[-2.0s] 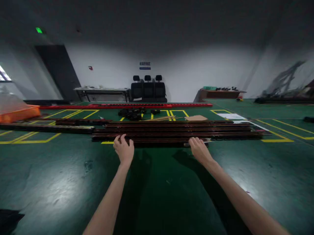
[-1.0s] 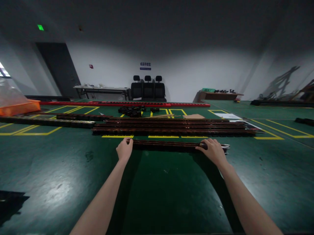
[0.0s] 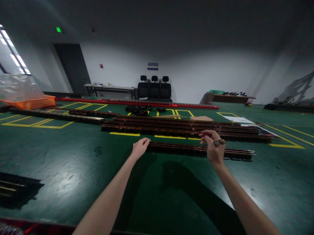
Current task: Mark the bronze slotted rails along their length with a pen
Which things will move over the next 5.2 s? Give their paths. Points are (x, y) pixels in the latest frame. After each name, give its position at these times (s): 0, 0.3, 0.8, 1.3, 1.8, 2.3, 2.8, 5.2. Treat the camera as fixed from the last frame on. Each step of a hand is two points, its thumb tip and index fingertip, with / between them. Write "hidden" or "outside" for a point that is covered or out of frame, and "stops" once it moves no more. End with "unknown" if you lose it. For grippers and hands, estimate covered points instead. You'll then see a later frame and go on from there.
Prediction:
gray marking pen: (218, 142) (184, 144) (173, 146) (174, 147) (173, 148) (172, 144) (170, 147) (170, 144)
left hand: (148, 140)/(151, 142) (150, 141)/(154, 144) (152, 142)/(155, 144) (152, 142)/(156, 144) (150, 140)/(154, 143) (153, 149)/(154, 141) (152, 148)/(153, 141) unknown
right hand: (206, 135)/(201, 134) (184, 133)/(176, 144) (161, 144)/(161, 143) (161, 147)/(161, 149) (162, 147)/(161, 148) (162, 144)/(161, 145) (160, 147)/(158, 148) (160, 144)/(161, 146)

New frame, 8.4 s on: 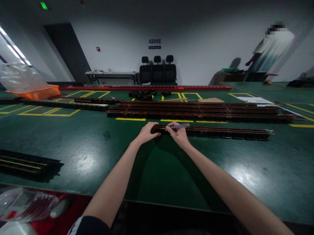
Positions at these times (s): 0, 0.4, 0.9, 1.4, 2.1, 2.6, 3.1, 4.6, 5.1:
short bronze slotted rail: (210, 133) (209, 132) (209, 133) (208, 132) (207, 133) (207, 132) (207, 132) (202, 132) (202, 132)
left hand: (160, 134)/(160, 124) (159, 131)/(159, 124) (160, 132)/(158, 126) (160, 131)/(155, 126) (159, 131)/(154, 126) (159, 131)/(154, 126) (159, 130)/(155, 126) (155, 129)/(158, 124) (155, 129)/(158, 125)

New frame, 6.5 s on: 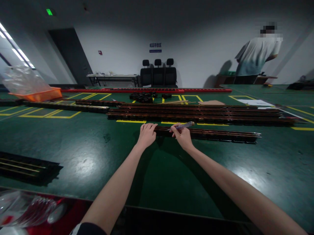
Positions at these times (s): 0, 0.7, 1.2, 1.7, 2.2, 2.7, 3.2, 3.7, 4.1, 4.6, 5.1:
short bronze slotted rail: (199, 134) (198, 134) (197, 134) (197, 134) (197, 134) (196, 134) (195, 134) (195, 134) (192, 134) (190, 134) (187, 133)
left hand: (153, 131)/(157, 125) (161, 132)/(156, 127) (159, 131)/(155, 127) (158, 131)/(156, 125) (158, 131)/(156, 126) (158, 131)/(156, 126) (156, 131)/(156, 126) (155, 130)/(155, 125) (153, 130)/(156, 125) (150, 131)/(155, 125) (149, 131)/(156, 125)

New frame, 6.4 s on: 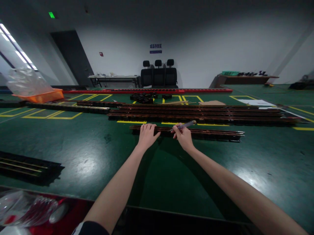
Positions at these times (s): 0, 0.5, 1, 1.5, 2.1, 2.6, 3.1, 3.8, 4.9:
short bronze slotted rail: (187, 134) (186, 134) (186, 133) (185, 133) (184, 133) (181, 133) (178, 132) stops
left hand: (159, 131)/(157, 127) (158, 131)/(156, 126) (158, 131)/(156, 126) (158, 131)/(156, 127) (157, 131)/(156, 125) (153, 130)/(157, 125) (151, 131)/(156, 125) (149, 132)/(156, 125) (160, 132)/(156, 126)

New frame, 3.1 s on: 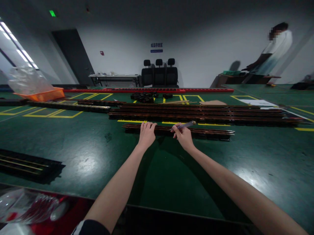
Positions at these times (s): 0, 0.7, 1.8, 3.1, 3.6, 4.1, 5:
left hand: (151, 131)/(157, 125) (150, 131)/(157, 125) (161, 131)/(156, 125) (158, 131)/(157, 125) stops

